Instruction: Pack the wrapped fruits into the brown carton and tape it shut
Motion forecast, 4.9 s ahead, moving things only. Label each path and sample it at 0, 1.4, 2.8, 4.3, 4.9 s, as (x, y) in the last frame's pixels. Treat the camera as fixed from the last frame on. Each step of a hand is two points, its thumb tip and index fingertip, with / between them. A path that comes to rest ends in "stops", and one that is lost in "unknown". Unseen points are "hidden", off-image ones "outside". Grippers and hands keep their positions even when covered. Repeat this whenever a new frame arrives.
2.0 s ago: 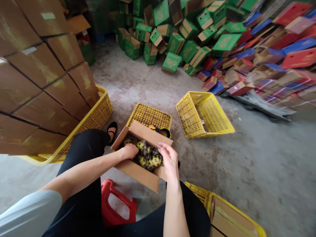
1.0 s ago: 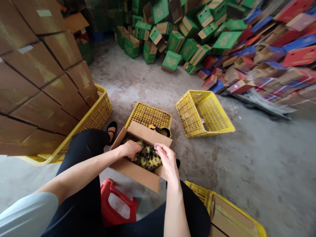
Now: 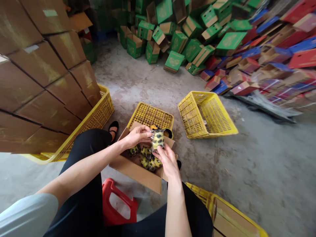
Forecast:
left hand: (154, 134)/(149, 132) (156, 140)/(156, 134) (157, 146)/(157, 136) (157, 146)/(156, 138) (159, 140)/(159, 139)
right hand: (158, 146)/(157, 141) (159, 146)/(167, 135) (163, 145)/(162, 141) (164, 144)/(168, 136) (163, 145)/(166, 137)

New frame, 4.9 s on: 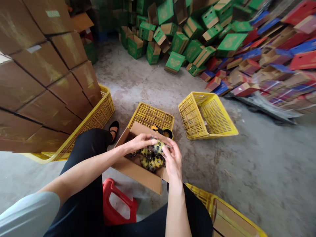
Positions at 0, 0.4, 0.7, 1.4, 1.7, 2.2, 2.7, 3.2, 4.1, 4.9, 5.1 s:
yellow-green fruit in black-patterned clear wrapper: (159, 146) (159, 145) (163, 142) (154, 140) (155, 147) (158, 142) (156, 145) (151, 149) (154, 161) hidden hidden
yellow-green fruit in black-patterned clear wrapper: hidden hidden hidden hidden hidden hidden hidden hidden (147, 145) (153, 144) (153, 144)
left hand: (159, 140)/(160, 139) (158, 143)/(160, 136) (157, 140)/(157, 132) (153, 131)/(158, 137) (157, 136)/(159, 145) (156, 136)/(156, 135) (155, 133)/(154, 145) (139, 143)/(137, 144) (148, 137)/(149, 138) (155, 149)/(155, 142) (153, 150)/(154, 136)
right hand: (163, 145)/(167, 138) (164, 144)/(162, 140) (165, 145)/(168, 138) (164, 145)/(169, 137) (164, 145)/(166, 136) (166, 144)/(168, 136) (162, 145)/(162, 140) (158, 146)/(157, 143) (155, 145)/(157, 138) (159, 143)/(158, 139) (161, 144)/(160, 142)

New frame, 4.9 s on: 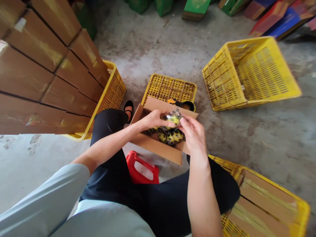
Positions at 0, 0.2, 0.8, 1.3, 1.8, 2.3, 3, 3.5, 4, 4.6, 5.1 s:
yellow-green fruit in black-patterned clear wrapper: (174, 119) (173, 120) (181, 118) (183, 120) (174, 117) (169, 134) (168, 130) stops
left hand: (176, 125)/(176, 117) (174, 126)/(174, 111) (179, 118)/(178, 117) (182, 112)/(181, 119) (169, 105)/(164, 113) (163, 120)/(159, 126) (162, 129)/(163, 123) (160, 135)/(166, 114) (161, 136)/(168, 120) (161, 133)/(165, 123) (162, 139)/(169, 132)
right hand: (181, 118)/(179, 114) (184, 118)/(181, 116) (194, 118)/(191, 120) (197, 117)/(191, 119) unknown

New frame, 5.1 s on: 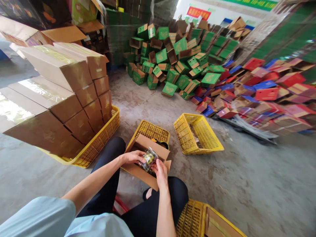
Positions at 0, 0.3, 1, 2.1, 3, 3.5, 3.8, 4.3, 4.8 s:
left hand: (146, 162)/(150, 159) (146, 162)/(150, 157) (145, 157)/(148, 150) (146, 150)/(146, 154) (147, 154)/(146, 154) (146, 158)/(148, 154) (147, 154)/(145, 154) stops
right hand: (157, 159)/(154, 159) (157, 160)/(158, 156) (155, 160)/(155, 157) (152, 163)/(158, 153) (157, 158)/(152, 157) (157, 160)/(154, 158) (155, 159)/(153, 159) (157, 158)/(155, 157) (157, 159)/(155, 156)

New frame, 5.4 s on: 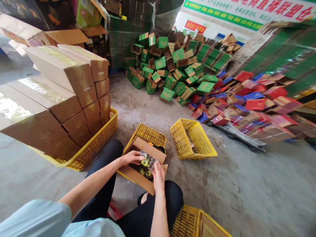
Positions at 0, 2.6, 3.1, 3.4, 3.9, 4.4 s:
left hand: (144, 159)/(146, 159) (144, 154)/(143, 160) (144, 151)/(145, 157) (144, 161)/(147, 153) (144, 159)/(144, 158) (144, 159)/(146, 158)

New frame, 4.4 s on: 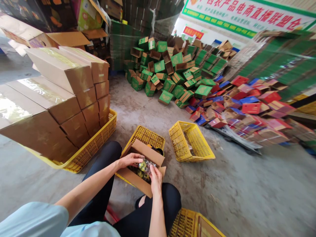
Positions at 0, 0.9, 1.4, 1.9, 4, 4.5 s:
left hand: (143, 160)/(144, 160) (142, 162)/(145, 153) (143, 160)/(145, 158) (143, 165)/(145, 160) (142, 157)/(141, 159) (142, 156)/(142, 157)

